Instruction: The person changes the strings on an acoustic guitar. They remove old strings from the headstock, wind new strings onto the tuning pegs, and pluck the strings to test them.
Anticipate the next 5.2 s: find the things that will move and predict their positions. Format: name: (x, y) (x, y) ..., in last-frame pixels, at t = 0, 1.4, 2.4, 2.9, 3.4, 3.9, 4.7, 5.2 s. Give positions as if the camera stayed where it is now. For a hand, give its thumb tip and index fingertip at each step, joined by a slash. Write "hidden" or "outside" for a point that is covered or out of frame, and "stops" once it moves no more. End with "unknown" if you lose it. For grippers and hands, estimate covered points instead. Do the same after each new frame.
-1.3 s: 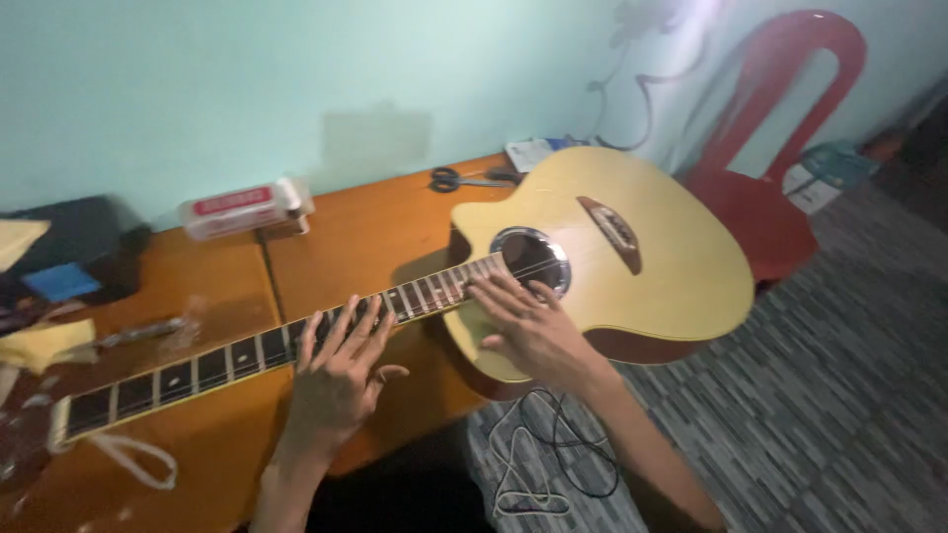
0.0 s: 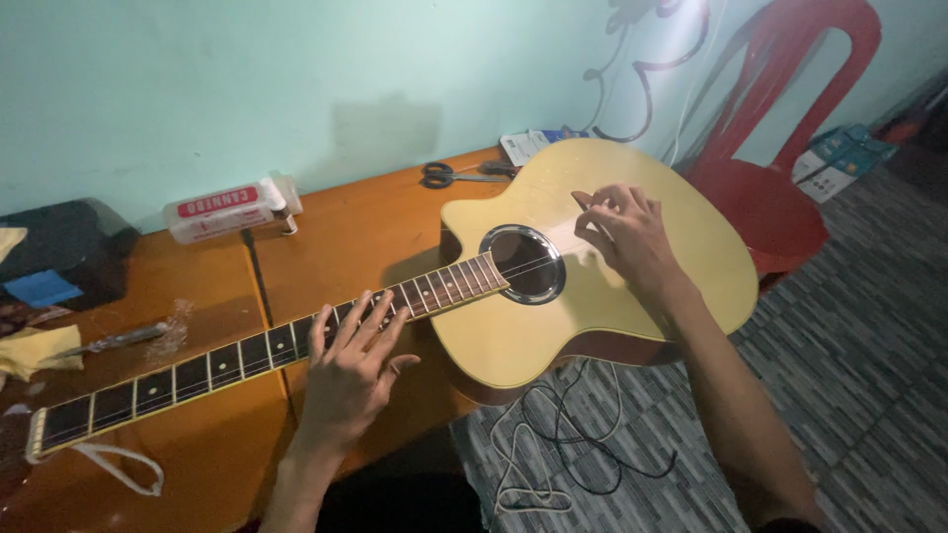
thin metal guitar string: (444, 281) (248, 294) (126, 396) outside (127, 406) (173, 399) (233, 367) (265, 360)
left hand: (416, 359)/(403, 311) (166, 298)/(135, 248) outside outside outside outside outside unknown
right hand: (576, 233)/(582, 232) (311, 305)/(298, 301) (133, 389)/(123, 394) outside outside outside outside (444, 323)/(437, 320)

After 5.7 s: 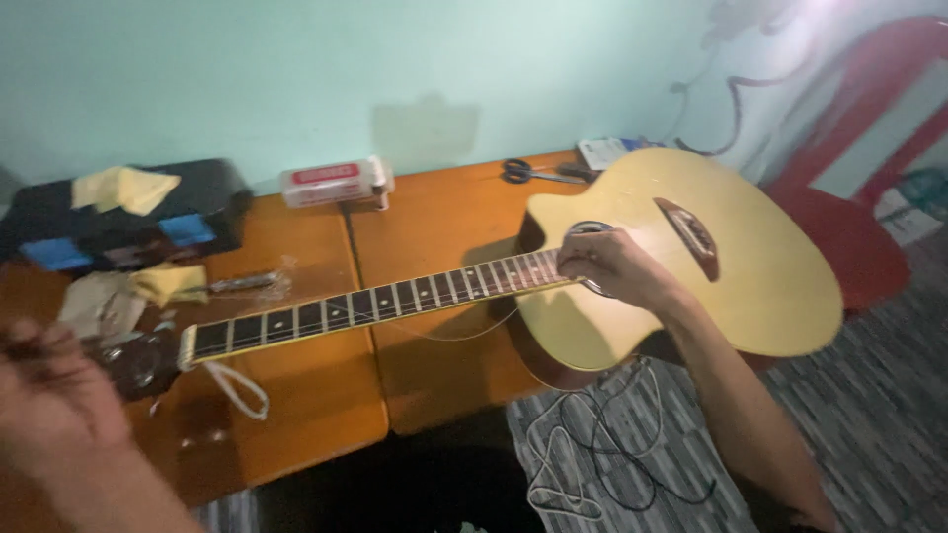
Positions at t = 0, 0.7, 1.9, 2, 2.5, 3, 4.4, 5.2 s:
thin metal guitar string: (393, 308) (307, 255) (341, 311) (342, 310) (351, 308) (342, 307) (353, 302) (356, 302)
left hand: (0, 346)/outside (147, 332)/(167, 325) outside outside outside (26, 390)/outside (51, 383)/(8, 354) (37, 382)/outside
right hand: (562, 267)/(560, 269) (317, 239)/(320, 240) (11, 356)/(22, 355) (8, 356)/(18, 355) (16, 371)/(28, 358) (29, 338)/(37, 338) (48, 325)/(56, 327) (39, 334)/(51, 337)

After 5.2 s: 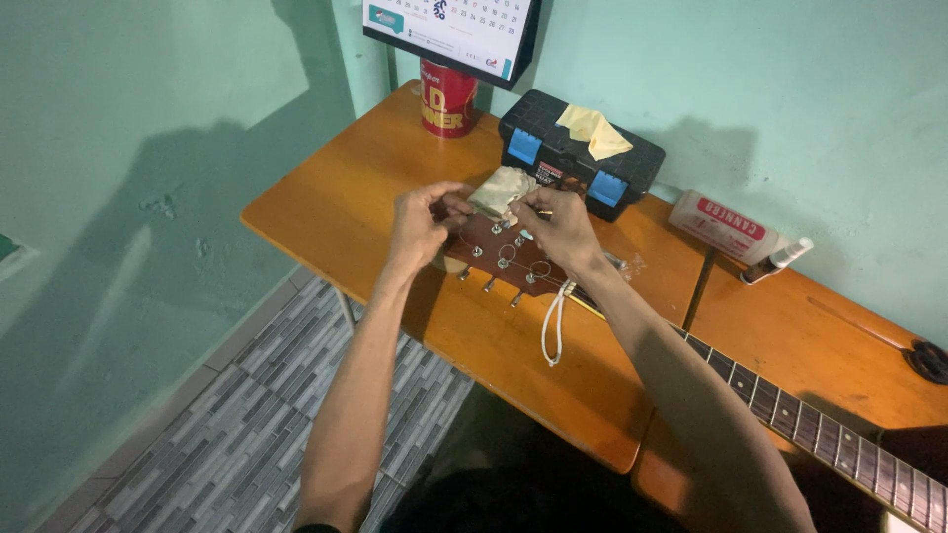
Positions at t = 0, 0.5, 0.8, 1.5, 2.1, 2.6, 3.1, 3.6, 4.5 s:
left hand: (469, 225)/(469, 191) (473, 227)/(475, 194) (481, 233)/(477, 205) (466, 262)/(473, 256) (471, 259)/(485, 267) (467, 258)/(480, 253) (472, 266)/(484, 258) (473, 269)/(483, 267) (477, 273)/(492, 260)
right hand: (515, 206)/(515, 211) (516, 206)/(515, 210) (520, 205)/(518, 207) (521, 213)/(523, 213) (509, 223)/(503, 213) (516, 227)/(504, 221) (512, 229)/(494, 223) (510, 233)/(485, 231) (499, 246)/(490, 240)

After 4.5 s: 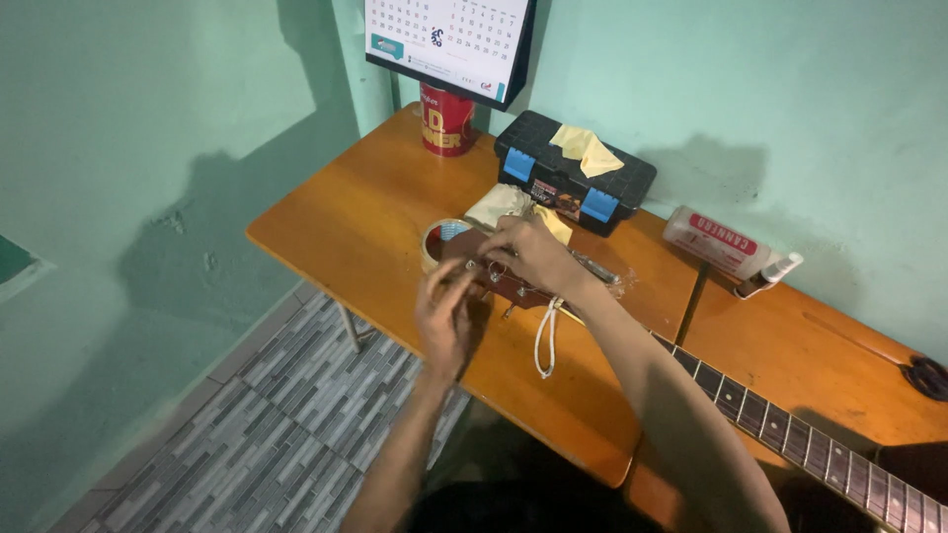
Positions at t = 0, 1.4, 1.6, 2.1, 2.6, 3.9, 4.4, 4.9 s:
thin metal guitar string: (711, 381) (655, 355) (649, 352) (731, 385) (728, 388) (741, 396) stops
left hand: (465, 285)/(478, 272) (466, 267)/(477, 268) (471, 260)/(480, 271) (471, 271)/(484, 274) (475, 264)/(486, 273) (459, 293)/(455, 294) (447, 282)/(458, 305) (450, 305)/(460, 268)
right hand: (487, 260)/(479, 254) (557, 288)/(547, 268) (579, 300)/(570, 289) (580, 299)/(570, 290) (580, 304)/(574, 302) (611, 320)/(597, 313) stops

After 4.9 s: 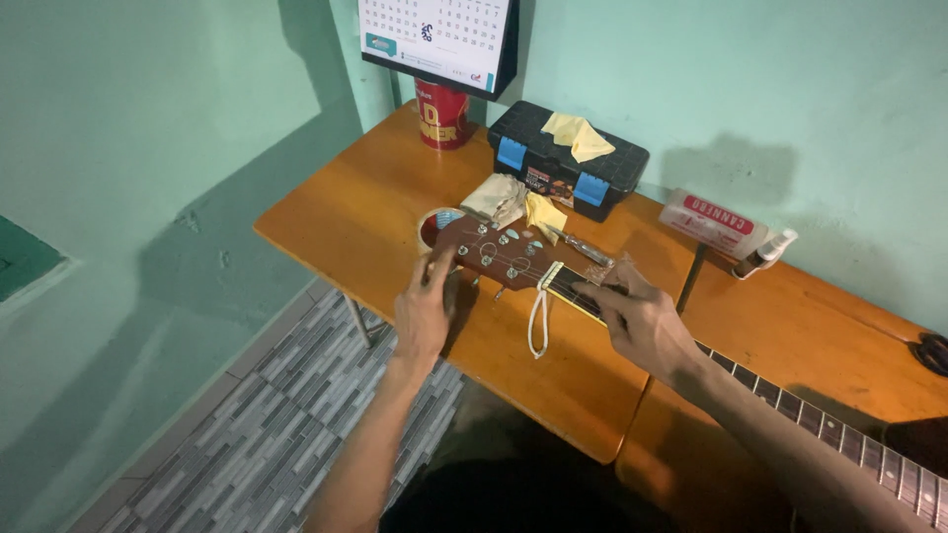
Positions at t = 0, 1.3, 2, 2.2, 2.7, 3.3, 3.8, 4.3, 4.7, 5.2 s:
left hand: (445, 288)/(453, 251) (443, 271)/(452, 278) (452, 271)/(460, 289) (448, 275)/(441, 279) (459, 271)/(450, 277) (444, 269)/(451, 285) (434, 295)/(440, 274) (439, 263)/(454, 281) (446, 268)/(448, 282) (437, 300)/(438, 297)

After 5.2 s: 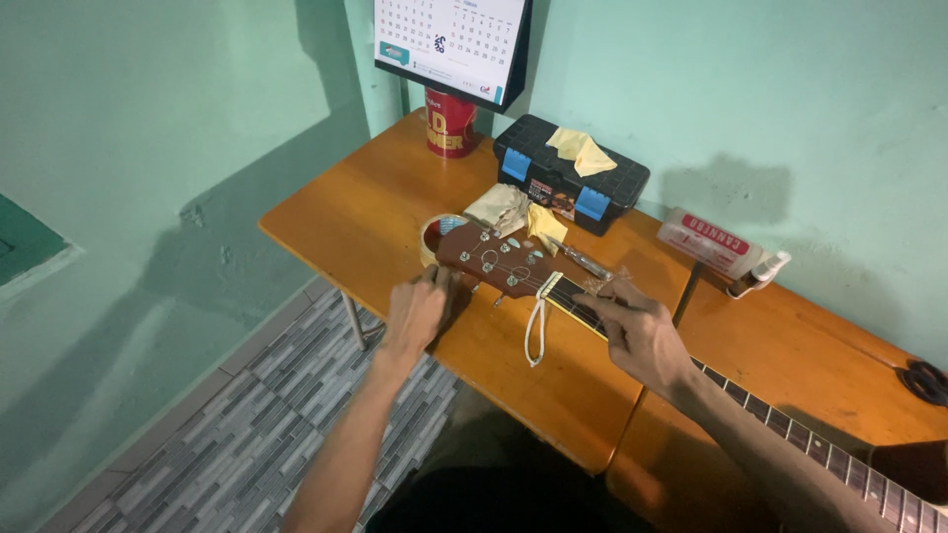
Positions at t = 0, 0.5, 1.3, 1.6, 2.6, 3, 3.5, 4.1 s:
thin metal guitar string: (717, 378) (718, 377) (717, 378) (717, 377) (736, 389) stops
left hand: (440, 306)/(440, 303) (445, 272)/(457, 287) (466, 280)/(449, 283) (452, 290)/(447, 304) (445, 271)/(461, 287) (445, 271)/(462, 286) (465, 281)/(452, 281) (449, 271)/(456, 295)
right hand: (607, 313)/(576, 301) (608, 314)/(574, 301) (609, 315)/(575, 300) (610, 314)/(576, 300) (571, 278)/(539, 274) (575, 293)/(543, 292) (624, 330)/(593, 318) (624, 334)/(599, 320)

